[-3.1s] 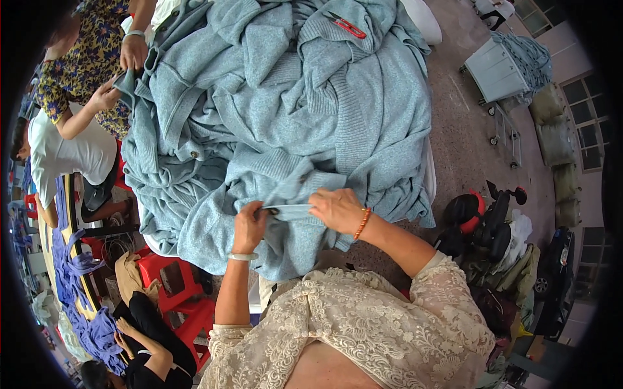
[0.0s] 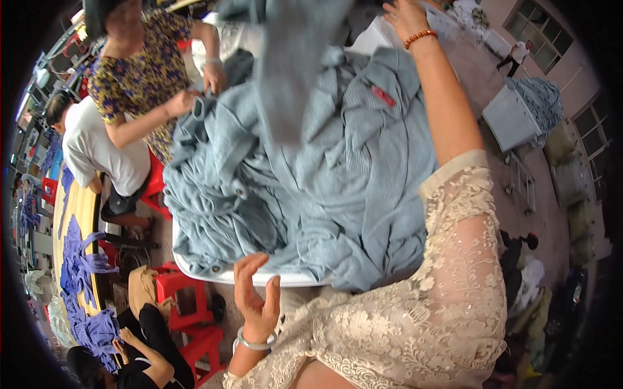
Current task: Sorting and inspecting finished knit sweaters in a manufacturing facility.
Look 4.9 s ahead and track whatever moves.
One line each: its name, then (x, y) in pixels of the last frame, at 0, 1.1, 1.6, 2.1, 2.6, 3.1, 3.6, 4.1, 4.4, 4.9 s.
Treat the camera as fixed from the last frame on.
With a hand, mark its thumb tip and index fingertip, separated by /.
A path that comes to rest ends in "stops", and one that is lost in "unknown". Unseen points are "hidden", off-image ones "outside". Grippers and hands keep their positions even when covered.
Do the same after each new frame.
light blue knit cardigan: hidden (327, 216) (331, 226) (282, 243) (380, 227) (344, 213) (252, 250) (263, 270) (266, 265) (241, 247)
left hand: (277, 276)/(267, 259) (239, 260)/(217, 239) (291, 232)/(288, 215) (298, 268)/(304, 248) (385, 279)/(381, 266) (218, 183)/(213, 170) (172, 256)/(163, 237) (249, 330)/(255, 333) (236, 310)/(242, 314) (205, 280)/(198, 277)
right hand: outside (416, 208)/(408, 200) (502, 229)/(506, 214) (365, 253)/(361, 240) (544, 178)/(544, 165) (474, 120)/(477, 105) (372, 266)/(358, 262) (360, 236)/(347, 233) (353, 178)/(337, 172) (251, 192)/(245, 186)

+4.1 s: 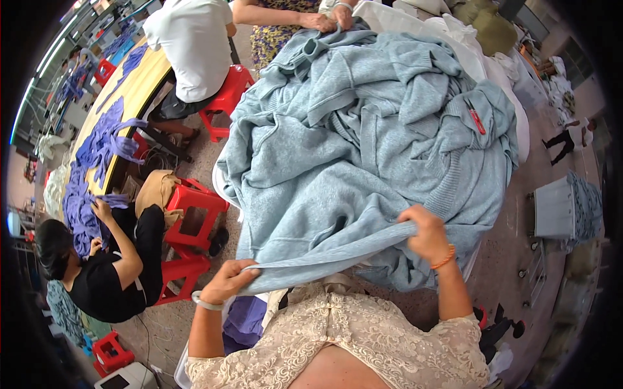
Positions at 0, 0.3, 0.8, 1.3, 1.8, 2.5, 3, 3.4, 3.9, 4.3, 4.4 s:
light blue knit cardigan: (316, 214) (315, 213) (295, 186) (273, 178) (279, 182) (272, 153) (279, 173) (275, 184) (283, 162) (290, 190) (291, 193)
left hand: (258, 270)/(261, 276) (250, 246)/(254, 253) (233, 204)/(227, 198) (236, 195)/(233, 190) (254, 195)/(248, 182) (163, 194)/(160, 185) (248, 200)/(234, 173) (223, 180)/(218, 165) (218, 191)/(218, 171) (253, 220)/(256, 207) (261, 223)/(264, 212)
right hand: (412, 229)/(403, 219) (428, 174)/(417, 162) (332, 139)/(328, 131) (303, 173)/(291, 168) (282, 150)/(267, 144) (306, 74)/(295, 66) (300, 139)/(302, 131) (293, 173)/(288, 159) (349, 76)/(343, 75) (353, 174)/(346, 163) (353, 182)/(348, 170)

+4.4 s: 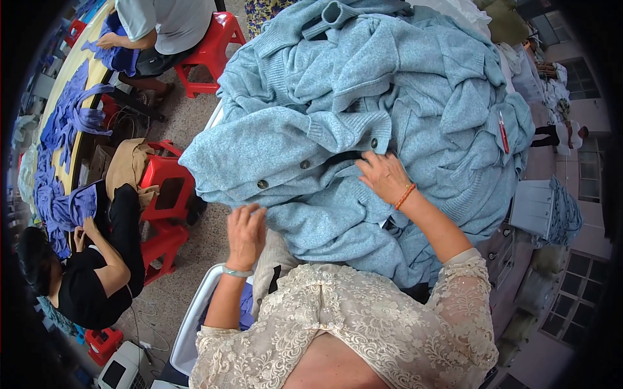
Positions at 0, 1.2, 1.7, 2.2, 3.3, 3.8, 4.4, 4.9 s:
light blue knit cardigan: (292, 180) (303, 180) (285, 174) (282, 174) (271, 165) (287, 166) (290, 171) (300, 166)
red thread snips: (503, 134) hidden (444, 150) (292, 193) (304, 178) (337, 177) (319, 173) (324, 172)
left hand: (260, 219)/(263, 208) (247, 196)/(249, 193) (253, 193)/(258, 192) (253, 189)/(262, 188) (263, 189)/(276, 191) (288, 170)/(296, 169) (286, 176)/(293, 176) (288, 174)/(297, 172)
right hand: (366, 175)/(362, 162) (501, 133)/(503, 127) (440, 161)/(440, 148) (297, 199)/(290, 176) (304, 185)/(306, 173) (332, 187)/(337, 172) (320, 180)/(324, 171) (322, 182)/(327, 173)

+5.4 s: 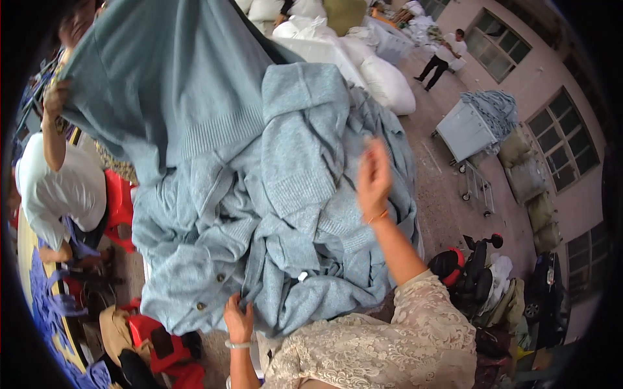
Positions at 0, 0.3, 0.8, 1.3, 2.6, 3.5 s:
light blue knit cardigan: (229, 277) (237, 279) (227, 286) (221, 284) (214, 282) (208, 280)
left hand: (248, 303)/(239, 293) (248, 305)/(235, 295) (241, 325)/(236, 322) (247, 316)/(224, 305) (217, 303)/(218, 294) (208, 282)/(213, 285)
right hand: (363, 160)/(370, 145) (382, 150)/(384, 144) (254, 289)/(246, 287) (238, 297)/(237, 298) (241, 307)/(237, 306) (234, 302)/(229, 298)

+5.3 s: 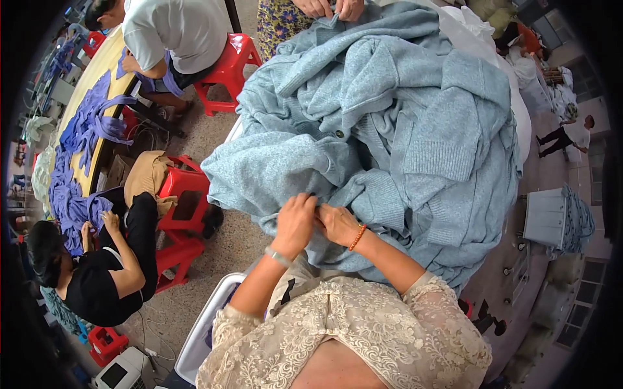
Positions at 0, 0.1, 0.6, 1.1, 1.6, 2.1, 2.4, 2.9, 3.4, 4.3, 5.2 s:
light blue knit cardigan: (297, 190) (288, 185) (297, 184) (298, 194) (293, 197) (300, 203) (300, 194) (299, 194) (298, 194) (303, 187) (302, 182)
left hand: (308, 209)/(309, 204) (307, 202)/(306, 198) (320, 199)/(318, 205) (317, 217)/(318, 213) (282, 225)/(284, 221) (326, 203)/(330, 193) (315, 154)/(315, 146) (321, 176)/(320, 168) (338, 197)/(334, 200) (313, 208)/(315, 205) (305, 208)/(301, 202)
right hand: (319, 218)/(321, 217) (317, 220)/(319, 218) (324, 211)/(324, 201) (329, 219)/(322, 212) (314, 233)/(319, 228) (332, 240)/(331, 240) (340, 232)/(339, 232) (340, 224)/(339, 223) (338, 211)/(342, 206) (326, 218)/(324, 215) (460, 186)/(478, 178)

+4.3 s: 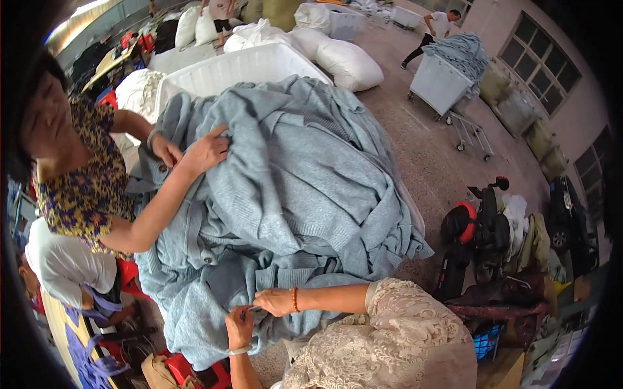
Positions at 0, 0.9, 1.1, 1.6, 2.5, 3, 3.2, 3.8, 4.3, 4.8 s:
light blue knit cardigan: (229, 306) (229, 300) (227, 301) (231, 304) (235, 313) (240, 319) (240, 318) (236, 307) (230, 303) (228, 303)
red thread snips: hidden (329, 142) (329, 142) (322, 142) (224, 142) (224, 142) hidden hidden hidden hidden
left hand: (248, 313)/(248, 308) (250, 313)/(245, 311) (249, 311)/(242, 311) (256, 309)/(250, 307) (256, 320)/(255, 319) (260, 345)/(256, 342) (263, 322)/(262, 319) (272, 296)/(269, 298) (273, 292)/(268, 292) (267, 286)/(268, 290)
right hand: (265, 307)/(262, 307) (318, 186)/(324, 163) (317, 188)/(321, 169) (336, 141)/(336, 143) (248, 181)/(243, 181) (285, 309)/(279, 306) (287, 305)/(272, 299) (283, 298)/(281, 296) (280, 299)/(278, 294) (275, 295)/(267, 286)

